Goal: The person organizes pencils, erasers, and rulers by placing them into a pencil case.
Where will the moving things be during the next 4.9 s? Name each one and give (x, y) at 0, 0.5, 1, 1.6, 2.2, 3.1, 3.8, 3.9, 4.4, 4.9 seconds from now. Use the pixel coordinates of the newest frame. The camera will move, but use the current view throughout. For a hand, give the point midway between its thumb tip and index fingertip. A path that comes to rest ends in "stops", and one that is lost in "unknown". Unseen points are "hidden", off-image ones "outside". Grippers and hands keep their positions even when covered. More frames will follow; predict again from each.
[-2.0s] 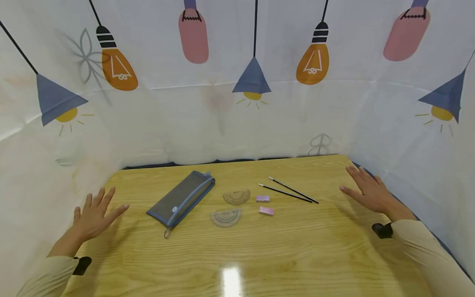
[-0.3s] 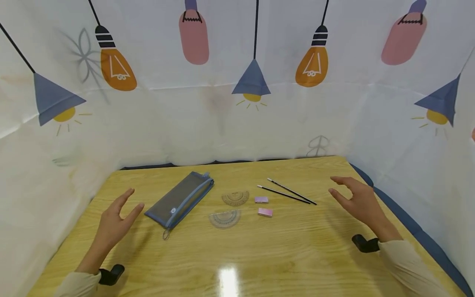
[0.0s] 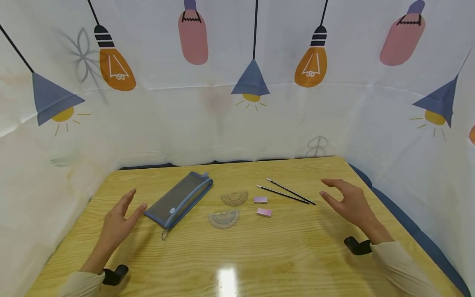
left hand: (136, 199) (146, 201) (153, 203) (164, 207) (168, 209) (171, 214) stops
right hand: (326, 190) (315, 193) (307, 194) (300, 198) (296, 200) (293, 200) (291, 201) stops

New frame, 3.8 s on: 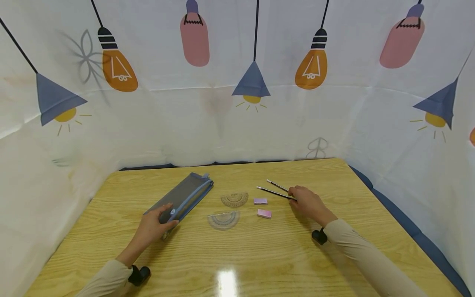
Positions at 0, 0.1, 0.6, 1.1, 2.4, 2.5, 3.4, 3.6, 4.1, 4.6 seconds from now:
left hand: (173, 216) (173, 216) (171, 216) (171, 215) (167, 210) (166, 209) (163, 208) (163, 208) (161, 206) (159, 205)

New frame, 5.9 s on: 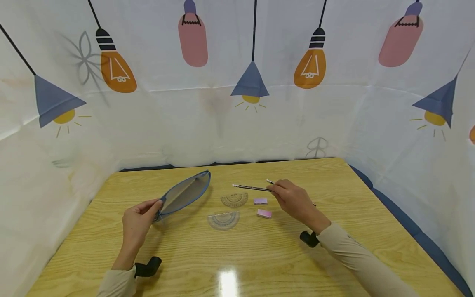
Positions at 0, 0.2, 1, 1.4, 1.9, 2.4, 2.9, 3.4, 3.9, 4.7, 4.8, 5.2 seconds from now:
black pencil with white tip: (260, 189) (258, 189) (248, 188) (239, 189) (228, 191) (217, 193) (210, 195) (203, 198) (198, 199) (189, 197) stops
right hand: (271, 193) (269, 194) (259, 191) (251, 191) (241, 192) (231, 193) (224, 193) (218, 193) (212, 193) (203, 192) (201, 191) (199, 192)

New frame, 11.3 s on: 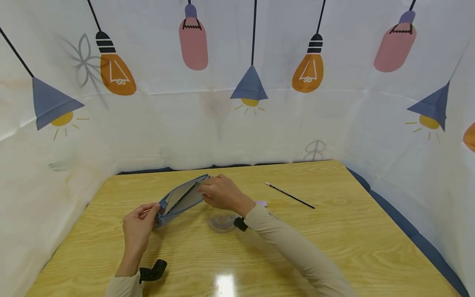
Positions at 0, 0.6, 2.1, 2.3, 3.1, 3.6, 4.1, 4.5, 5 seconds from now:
right hand: (199, 195) (204, 194) (248, 190) (255, 189) (275, 188) (285, 190) (289, 193) stops

